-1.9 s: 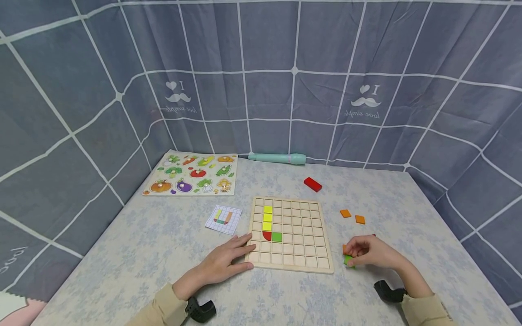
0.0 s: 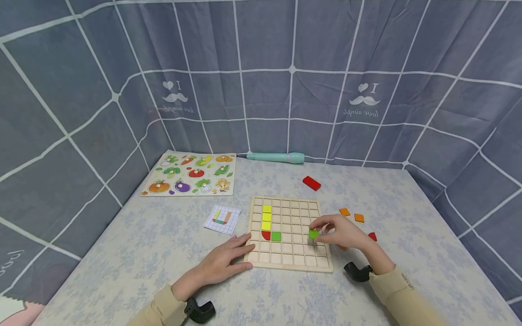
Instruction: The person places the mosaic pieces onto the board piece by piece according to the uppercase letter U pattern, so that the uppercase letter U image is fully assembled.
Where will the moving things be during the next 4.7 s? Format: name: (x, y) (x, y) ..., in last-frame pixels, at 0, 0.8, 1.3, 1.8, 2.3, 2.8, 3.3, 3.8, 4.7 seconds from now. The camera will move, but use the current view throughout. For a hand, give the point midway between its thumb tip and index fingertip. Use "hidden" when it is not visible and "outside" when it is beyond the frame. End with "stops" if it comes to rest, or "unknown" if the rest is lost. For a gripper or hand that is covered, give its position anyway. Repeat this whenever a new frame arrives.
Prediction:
green square tile: (313, 235) (289, 237) stops
right hand: (310, 236) (282, 239) (282, 238) (307, 222) (340, 220) (362, 224) (368, 233) (370, 237) (365, 238)

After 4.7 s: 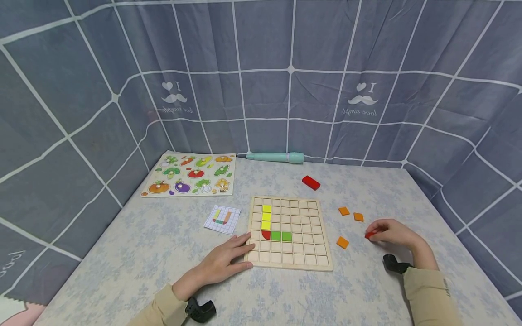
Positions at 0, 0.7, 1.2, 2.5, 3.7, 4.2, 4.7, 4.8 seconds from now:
red quarter-circle tile: (370, 235) (328, 220) (299, 234) stops
right hand: (365, 237) (324, 222) (299, 231) (297, 237) (339, 238) stops

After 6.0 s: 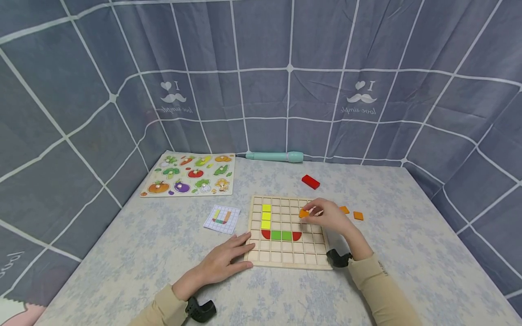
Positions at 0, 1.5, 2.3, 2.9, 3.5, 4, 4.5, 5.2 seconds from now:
orange square tile: (304, 214) (297, 226) stops
orange square tile: (358, 216) (358, 216) (358, 216) (358, 216) (358, 216) (358, 216) (358, 216) (334, 205)
right hand: (300, 217) (293, 227) (326, 203) (350, 203) (356, 211) (356, 215) (357, 216) (332, 204)

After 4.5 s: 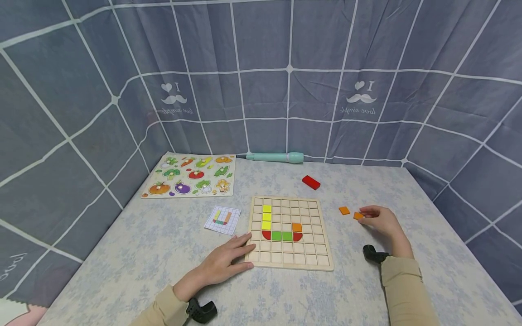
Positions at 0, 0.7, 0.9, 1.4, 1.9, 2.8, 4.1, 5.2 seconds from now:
orange square tile: (359, 216) (334, 204) (320, 206) (299, 217) stops
right hand: (357, 216) (332, 204) (319, 206) (296, 216) (293, 218) (307, 201) (340, 201) (339, 209)

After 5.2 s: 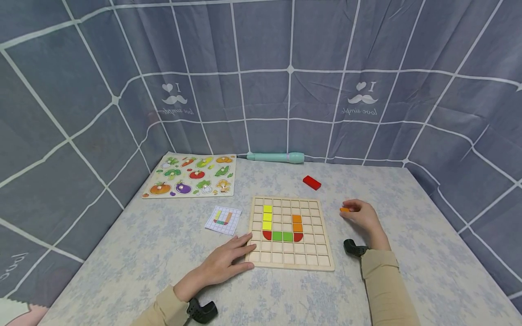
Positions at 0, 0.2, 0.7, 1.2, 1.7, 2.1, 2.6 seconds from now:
orange square tile: (346, 210) (344, 210) (337, 208) (316, 203) (299, 205) (295, 209) hidden
right hand: (340, 209) (339, 209) (331, 208) (311, 204) (295, 205) (293, 206) unknown

